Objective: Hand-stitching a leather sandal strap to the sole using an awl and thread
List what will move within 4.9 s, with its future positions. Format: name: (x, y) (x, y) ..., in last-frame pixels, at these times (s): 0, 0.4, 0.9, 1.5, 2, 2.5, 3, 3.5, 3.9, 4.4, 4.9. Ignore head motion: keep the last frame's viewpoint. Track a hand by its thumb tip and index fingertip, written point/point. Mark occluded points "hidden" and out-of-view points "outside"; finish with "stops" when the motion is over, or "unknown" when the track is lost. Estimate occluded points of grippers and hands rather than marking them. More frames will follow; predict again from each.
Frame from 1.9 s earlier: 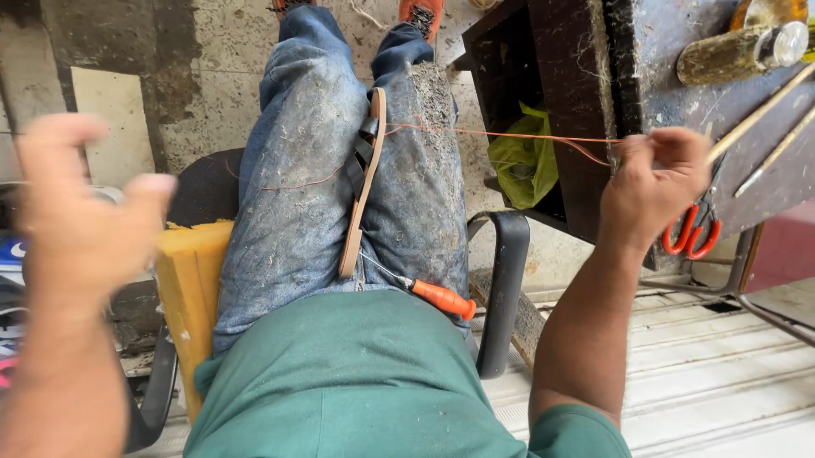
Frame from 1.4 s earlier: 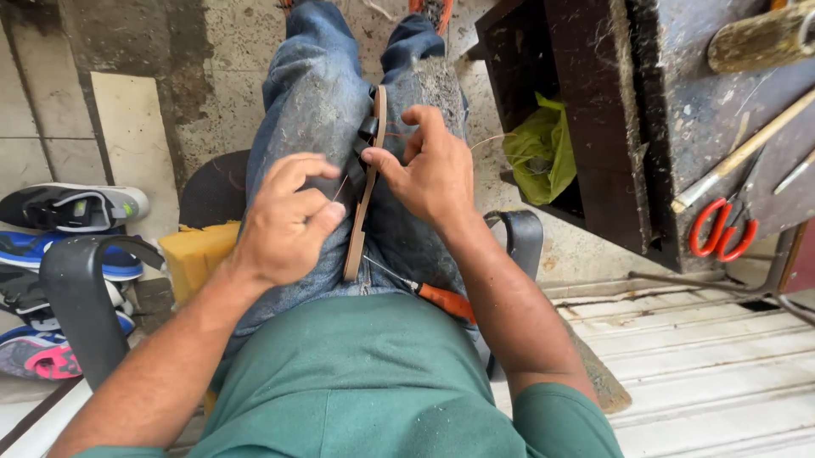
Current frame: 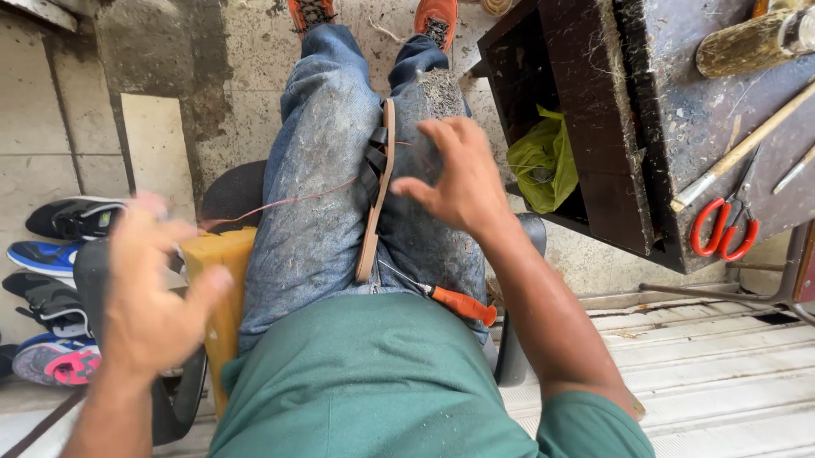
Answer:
brown sandal with black straps: (378, 190) (376, 203) (394, 187) (394, 187) (395, 194) (396, 206) (394, 207) (389, 205) (390, 204) (391, 203) (386, 181)
orange-handled awl: (446, 298) (442, 291) (468, 267) (443, 241) (457, 245) (480, 236) (480, 228) (466, 217) (457, 214) (459, 220) (441, 190)
thin orange thread: (312, 195) (431, 193) stops
left hand: (223, 272)/(209, 246) (410, 170)/(378, 121) (386, 171)/(402, 152) (388, 173)/(399, 154) (404, 185)/(411, 160) (418, 188)/(427, 171) (414, 193)/(419, 181) (409, 191)/(416, 181) (407, 188)/(415, 178) (406, 193)/(410, 180) (394, 198)/(407, 152)
right hand: (392, 183)/(421, 132) (439, 299)/(450, 286) (469, 293)/(466, 259) (438, 265)/(443, 235) (459, 267)/(460, 236) (489, 254)/(482, 227) (490, 245)/(478, 217) (481, 241)/(463, 217) (472, 238)/(456, 213) (462, 233)/(454, 208) (432, 188)/(447, 169)

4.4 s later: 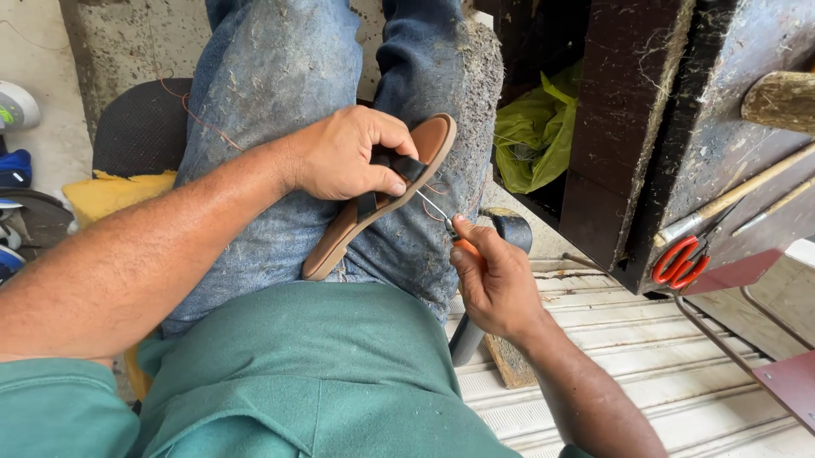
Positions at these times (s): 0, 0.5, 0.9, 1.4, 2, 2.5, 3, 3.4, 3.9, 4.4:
brown sandal with black straps: (379, 198) (382, 177) (380, 185) (383, 186) (389, 187) (384, 181) (385, 177) (375, 164) (376, 167) (370, 148)
orange-handled awl: (460, 238) (448, 200) (459, 207) (457, 205) (470, 220) (464, 207) (537, 232) (394, 248) (413, 299) (413, 299)
thin orange thread: (429, 209) (429, 209) (286, 160) (361, 190) (377, 183) (360, 181) (452, 162) (440, 153) (441, 148) (425, 206)
left hand: (401, 190)/(408, 174) (389, 202)/(415, 144) (197, 143)/(203, 143) (323, 223)/(353, 188) (384, 193)/(403, 169) (406, 225)/(379, 187) (393, 194)/(369, 161) (380, 185)/(359, 164) (386, 180)/(357, 170) (368, 162)/(340, 149)
right hand: (457, 249)/(453, 217) (432, 187)/(456, 171) (436, 186)/(437, 183) (431, 178)/(442, 177) (433, 174)/(432, 178) (420, 181)/(433, 177) (434, 183)/(492, 201) (373, 274)/(395, 225) (487, 165)/(502, 151) (457, 304)/(454, 268)

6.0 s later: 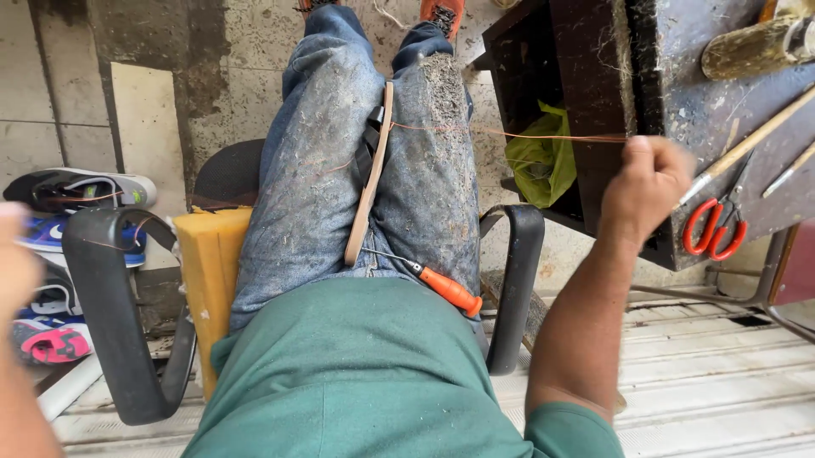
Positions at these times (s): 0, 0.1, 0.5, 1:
thin orange thread: (471, 131) (439, 129) (351, 177) (347, 197)
right hand: (638, 140)/(634, 147) (608, 138)/(663, 112) (372, 156)/(414, 132) (369, 160)/(411, 154)

